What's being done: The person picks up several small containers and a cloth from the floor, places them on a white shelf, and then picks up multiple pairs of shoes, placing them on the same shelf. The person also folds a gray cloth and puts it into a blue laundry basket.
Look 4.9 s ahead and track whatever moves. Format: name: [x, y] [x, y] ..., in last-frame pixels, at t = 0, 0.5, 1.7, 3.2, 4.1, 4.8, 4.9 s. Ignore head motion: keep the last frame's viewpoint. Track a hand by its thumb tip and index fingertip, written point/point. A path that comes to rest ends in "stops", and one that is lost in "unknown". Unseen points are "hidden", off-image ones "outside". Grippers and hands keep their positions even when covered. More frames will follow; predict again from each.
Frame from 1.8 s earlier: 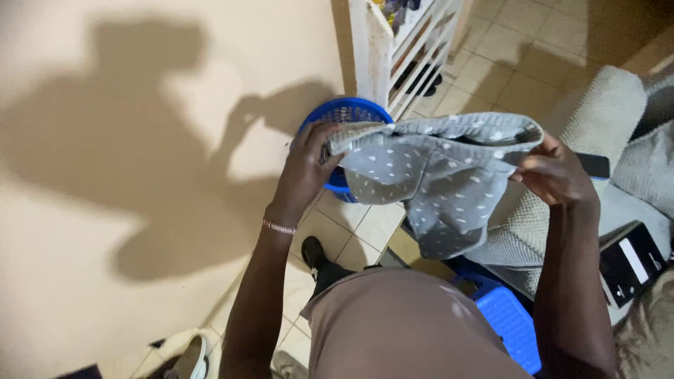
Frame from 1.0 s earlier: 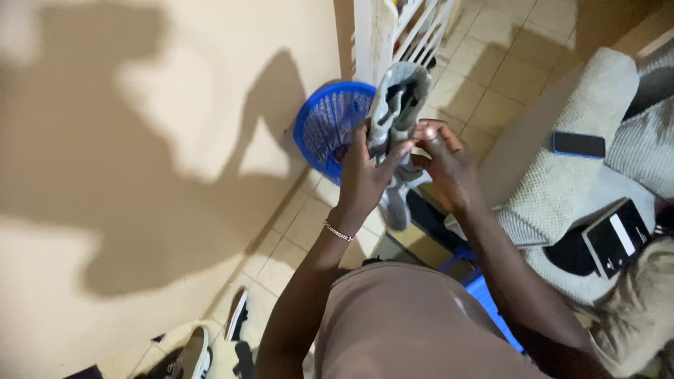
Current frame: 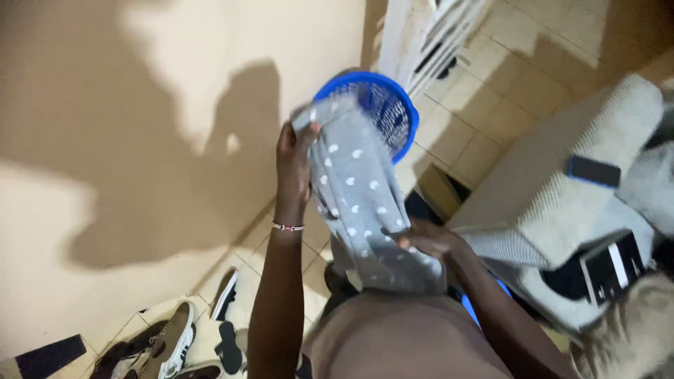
gray cloth with white spots: [363, 200] [414, 211] hidden hidden hidden [358, 173] [358, 173]
black sneaker with white toe cap: [224, 294] [224, 294] [224, 294] [243, 288] [286, 347] [451, 129] [476, 112]
left hand: [319, 135]/[312, 128] [385, 188]/[377, 172] [257, 374]/[260, 366] [290, 302]/[295, 306] [321, 358]/[321, 356] [400, 158]/[395, 160] [440, 123]/[437, 127]
right hand: [399, 245]/[386, 226] [429, 185]/[423, 176] [261, 257]/[259, 249] [257, 300]/[257, 293] [304, 337]/[306, 333] [468, 157]/[454, 157] [494, 139]/[479, 139]

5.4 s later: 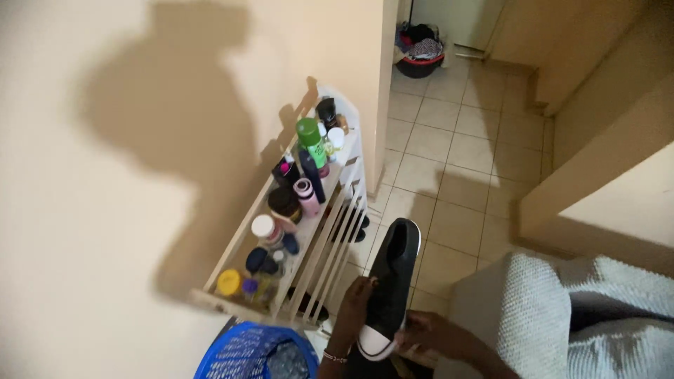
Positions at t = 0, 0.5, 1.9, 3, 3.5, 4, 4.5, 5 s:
black sneaker with white toe cap: [390, 290] [345, 186] [499, 170] [428, 224] [377, 233] [367, 215] [359, 215] [357, 213]
left hand: [374, 283]/[374, 284] [342, 210]/[327, 211] [510, 175]/[487, 196] [438, 214]/[436, 226] [409, 242]/[410, 247] [410, 229]/[409, 233] [410, 235]/[409, 239] [433, 223]/[431, 227]
right hand: [406, 334]/[398, 325] [364, 193]/[353, 172] [503, 179]/[501, 186] [452, 202]/[448, 204] [392, 219]/[389, 217] [386, 206]/[385, 201] [371, 214]/[359, 208] [415, 219]/[400, 222]

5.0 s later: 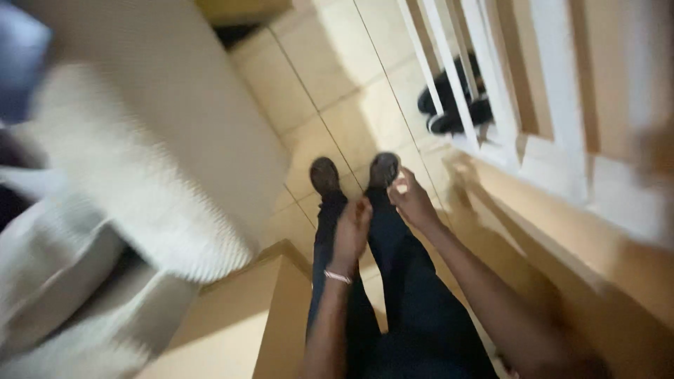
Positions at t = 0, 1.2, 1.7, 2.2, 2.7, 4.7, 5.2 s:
left hand: [368, 210]/[365, 204] [89, 157]/[119, 132] outside unknown
right hand: [390, 191]/[401, 168] outside unknown

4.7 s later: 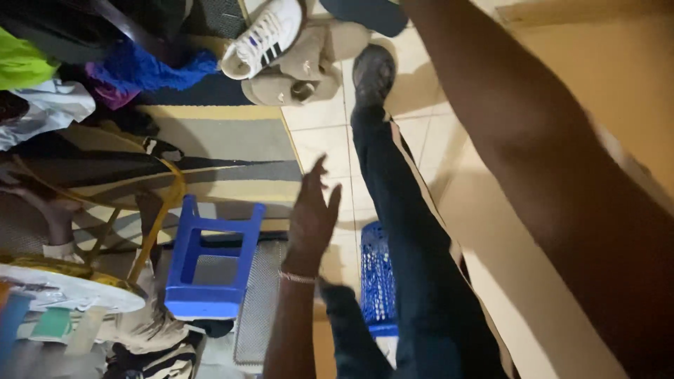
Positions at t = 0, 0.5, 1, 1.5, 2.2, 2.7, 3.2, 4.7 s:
left hand: [339, 185]/[321, 153] [330, 253]/[316, 224] outside outside outside outside outside outside
right hand: [356, 3]/outside [399, 3]/[413, 24] outside outside outside outside outside outside

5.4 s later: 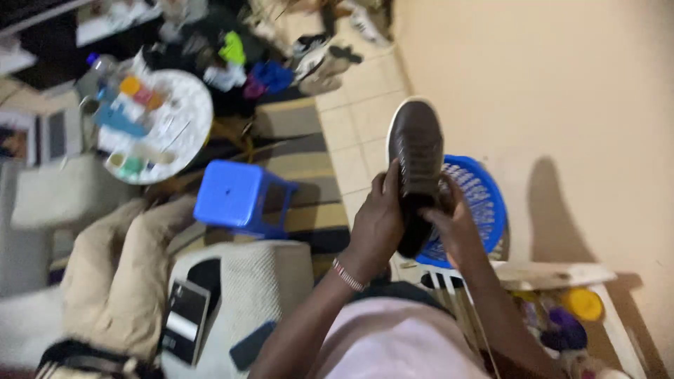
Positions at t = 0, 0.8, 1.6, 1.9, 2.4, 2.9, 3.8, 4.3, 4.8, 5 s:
brown leather sneaker with white sole: [416, 174] outside outside outside outside outside outside outside outside outside
left hand: [397, 208]/[390, 164] outside outside outside outside outside outside outside outside outside
right hand: [424, 214]/[436, 173] outside outside outside outside outside outside outside outside outside

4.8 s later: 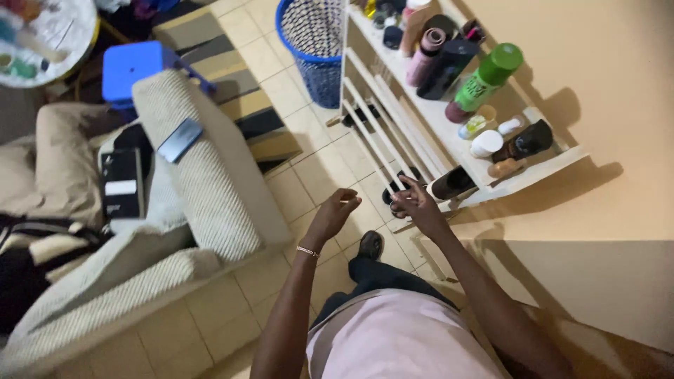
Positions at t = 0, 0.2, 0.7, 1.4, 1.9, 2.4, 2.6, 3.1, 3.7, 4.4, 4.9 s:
left hand: [360, 201]/[353, 196] [336, 210]/[333, 203] [254, 140]/[258, 140] [139, 34]/[139, 37] outside outside outside outside outside outside outside
right hand: [398, 200]/[401, 181] [384, 206]/[382, 193] [334, 128]/[331, 126] outside outside outside outside outside outside outside outside

